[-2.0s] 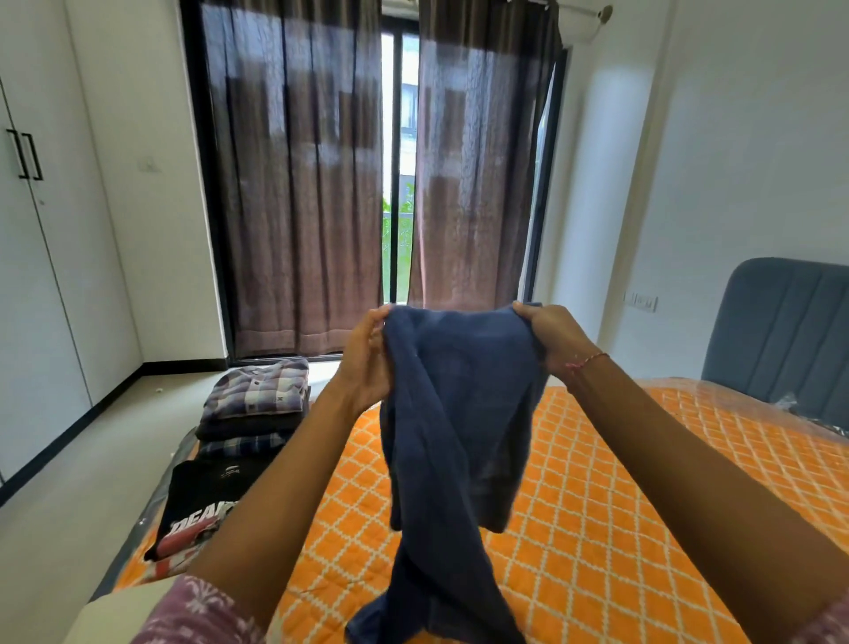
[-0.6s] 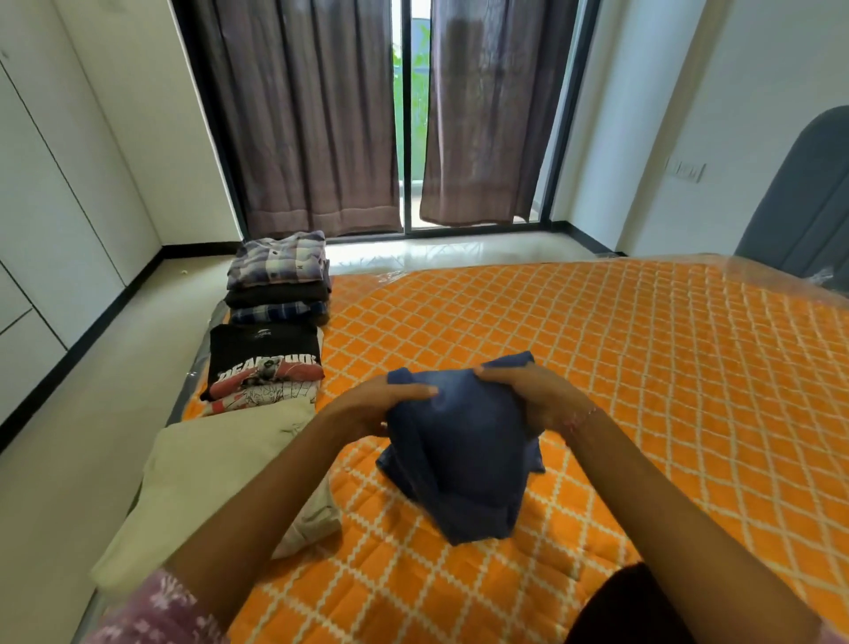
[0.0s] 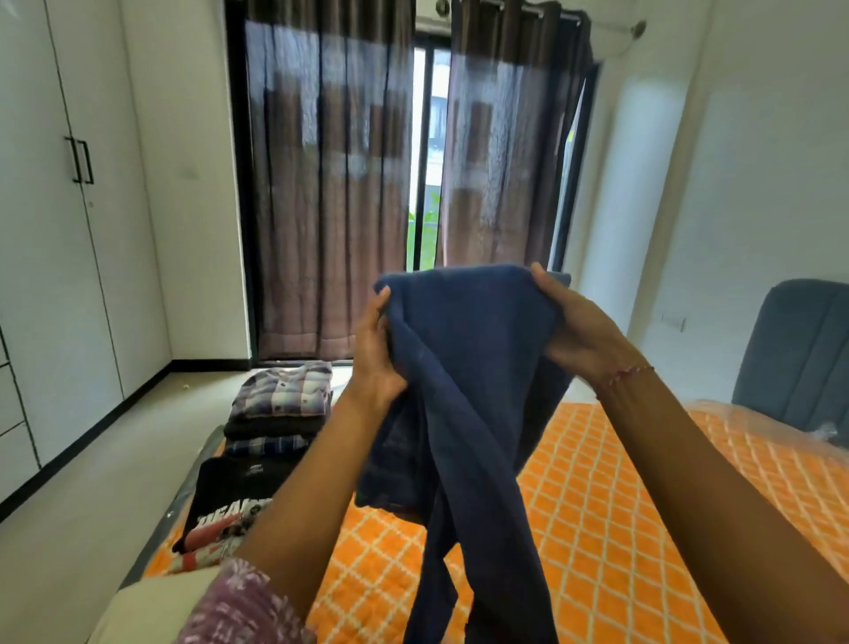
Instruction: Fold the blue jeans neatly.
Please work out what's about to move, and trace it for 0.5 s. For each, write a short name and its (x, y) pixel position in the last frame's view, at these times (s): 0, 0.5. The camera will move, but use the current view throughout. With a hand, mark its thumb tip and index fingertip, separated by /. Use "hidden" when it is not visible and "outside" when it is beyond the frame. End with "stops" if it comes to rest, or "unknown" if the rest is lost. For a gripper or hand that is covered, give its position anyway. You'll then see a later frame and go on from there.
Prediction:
blue jeans: (464, 405) (495, 449)
left hand: (426, 298)/(441, 304) (460, 321)/(462, 335)
right hand: (516, 280)/(500, 294) (515, 296)/(509, 313)

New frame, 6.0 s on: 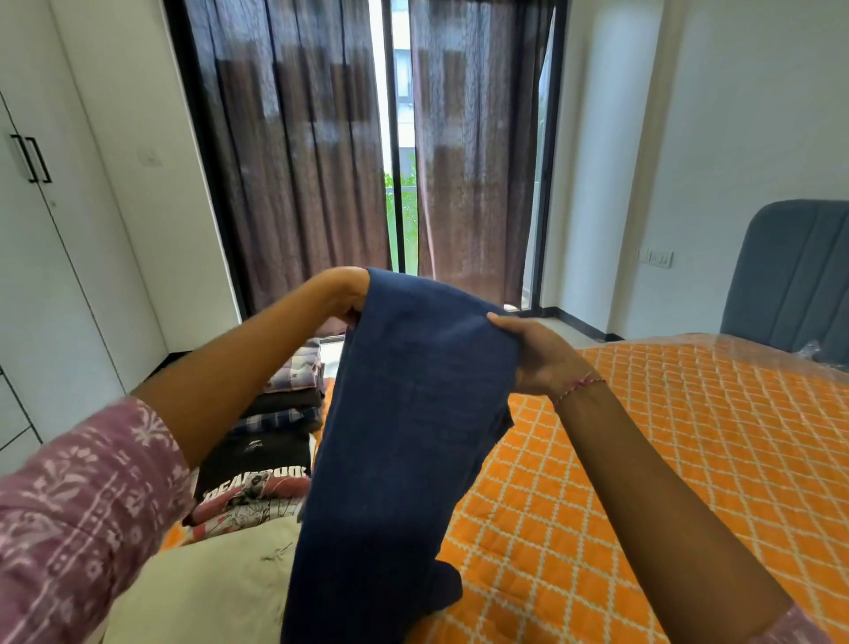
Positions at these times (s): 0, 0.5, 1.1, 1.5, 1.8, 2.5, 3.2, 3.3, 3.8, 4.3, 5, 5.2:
blue jeans: (405, 438) (488, 431) (482, 387) (469, 438) (480, 448) (477, 424) (468, 444) (463, 423) (440, 446) (421, 422) (438, 521) (443, 575)
left hand: (385, 311)/(387, 316) (426, 281)/(427, 290) (418, 230)/(426, 254) (428, 263)/(423, 268) (429, 275)/(419, 273) (423, 305)/(421, 295) (446, 307)/(446, 299) (436, 304)/(440, 298) (397, 285)/(414, 297) (372, 292)/(375, 296) outside outside
right hand: (480, 310)/(467, 326) (511, 276)/(519, 281) (529, 235)/(520, 246) (525, 286)/(522, 298) (520, 292)/(524, 303) (526, 304)/(540, 298) (480, 262)/(474, 258) (496, 286)/(493, 253) (475, 330)/(468, 334) (458, 291)/(456, 279) (512, 622)/(504, 624) outside

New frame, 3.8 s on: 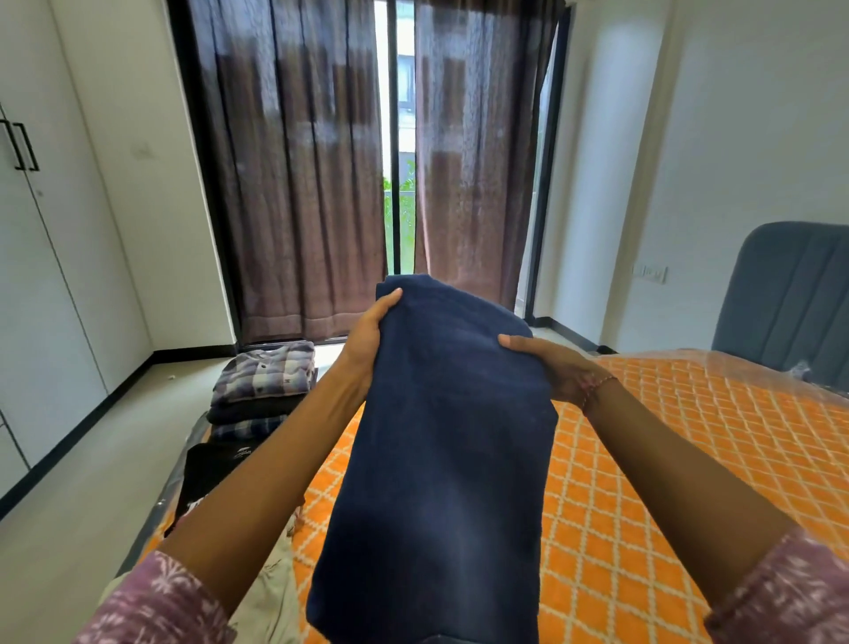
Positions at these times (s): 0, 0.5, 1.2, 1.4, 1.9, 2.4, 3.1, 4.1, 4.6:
blue jeans: (444, 465) (419, 432) (435, 539) (439, 596) (451, 614) (441, 580) (456, 570) (428, 559) (437, 589)
left hand: (405, 295)/(422, 308) (375, 299)/(378, 303) outside outside (434, 574)/(407, 552) (405, 500)/(398, 499) (428, 483)/(426, 485) (396, 456)/(382, 455) (413, 503)/(409, 479)
right hand: (485, 344)/(475, 346) (463, 301)/(462, 289) outside outside (482, 570)/(488, 565) (451, 493)/(460, 486) (481, 497)/(487, 490) (448, 456)/(464, 444) (427, 510)/(434, 485)

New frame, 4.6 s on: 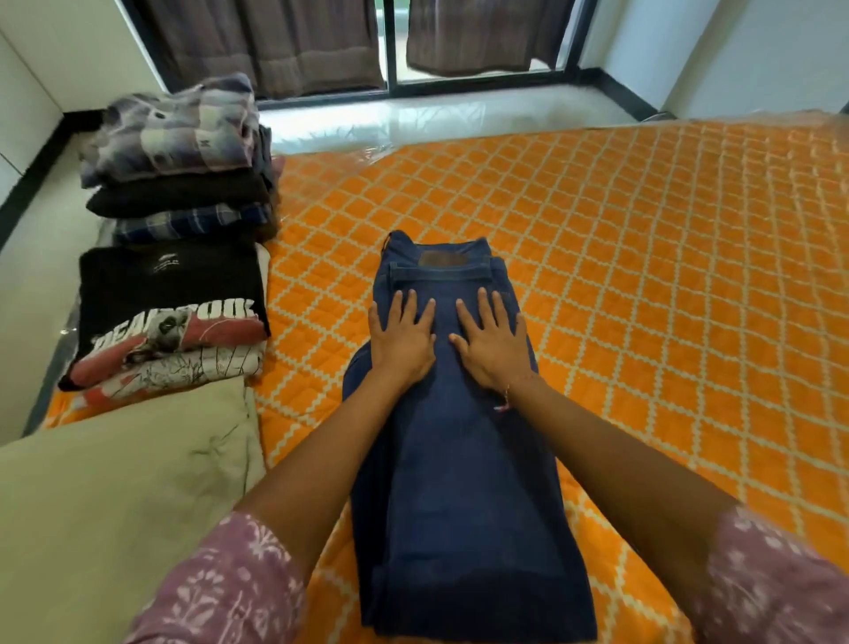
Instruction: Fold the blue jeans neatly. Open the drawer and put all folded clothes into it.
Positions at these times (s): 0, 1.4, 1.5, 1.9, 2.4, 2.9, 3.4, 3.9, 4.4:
blue jeans: (462, 445) outside (507, 591) (481, 469) (488, 469) (272, 488) (55, 607) outside hidden
left hand: (428, 339)/(420, 304) (410, 619)/(417, 580) (419, 540)/(423, 509) (439, 379)/(407, 352) (440, 432)/(420, 437) (165, 444)/(187, 441) outside outside unknown
right hand: (448, 347)/(457, 312) (645, 556)/(583, 549) (641, 548)/(573, 506) (539, 412)/(564, 381) (543, 451)/(549, 451) (364, 438)/(375, 400) (189, 511)/(214, 434) outside outside

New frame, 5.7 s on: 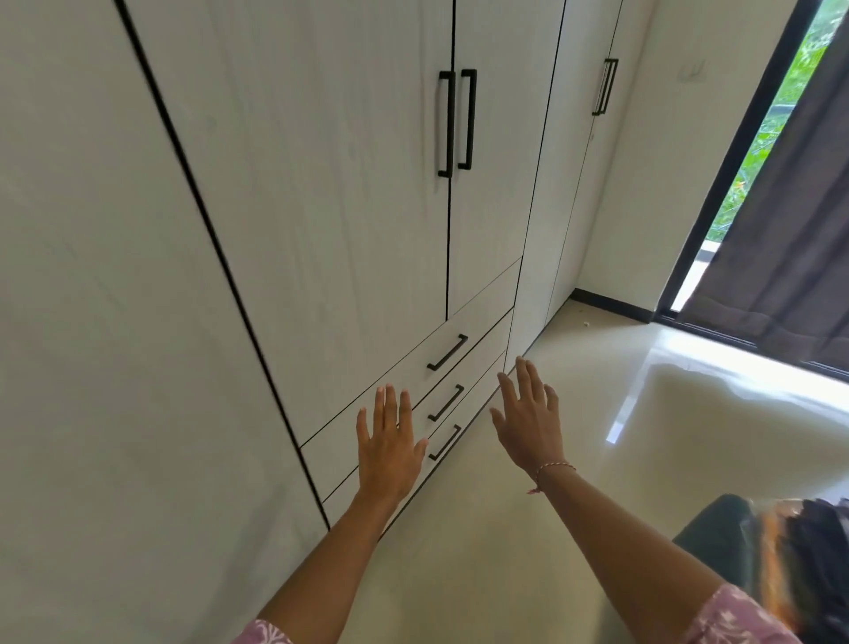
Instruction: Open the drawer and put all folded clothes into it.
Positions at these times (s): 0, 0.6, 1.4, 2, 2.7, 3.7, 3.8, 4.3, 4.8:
white drawer with black handle: (438, 359) (438, 359) (447, 353) (440, 381) (460, 408) (498, 418) stops
left hand: (428, 463)/(402, 410) (453, 370)/(444, 340) (468, 386)/(454, 352) (479, 411)/(475, 364) (514, 521)/(496, 461) (587, 568)/(593, 512) (650, 622)/(673, 564) outside outside
right hand: (491, 423)/(503, 385) (455, 345)/(470, 324) (457, 355)/(464, 331) (498, 371)/(512, 357) (519, 435)/(537, 409) (644, 542)/(676, 522) (702, 609)/(734, 595) outside outside

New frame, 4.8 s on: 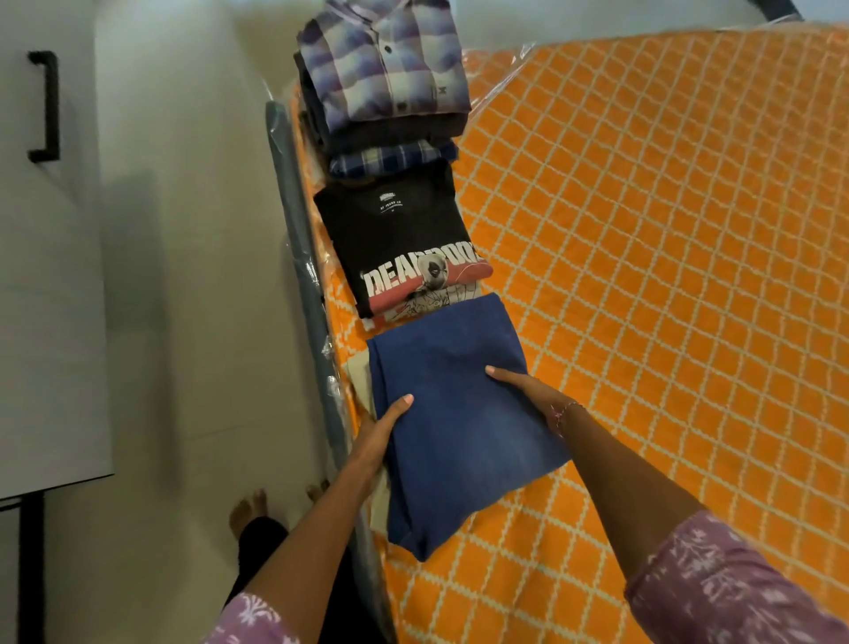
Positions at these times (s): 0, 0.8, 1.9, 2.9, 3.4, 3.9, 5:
blue jeans: (458, 418) (125, 264) outside outside stops
folded beige trousers: (365, 398) outside outside outside stops
stack of folded T-shirts with black Deadpool print: (402, 246) (402, 246) (402, 246) (402, 246) (402, 246) (402, 251) outside
left hand: (418, 392)/(401, 394) outside/(68, 248) outside (35, 116)/outside (342, 207)/(297, 159) (379, 245)/(355, 263) outside
right hand: (484, 369)/(483, 377) (167, 184)/(207, 215) outside (134, 78)/outside (424, 213)/(454, 181) (428, 234)/(449, 244) outside

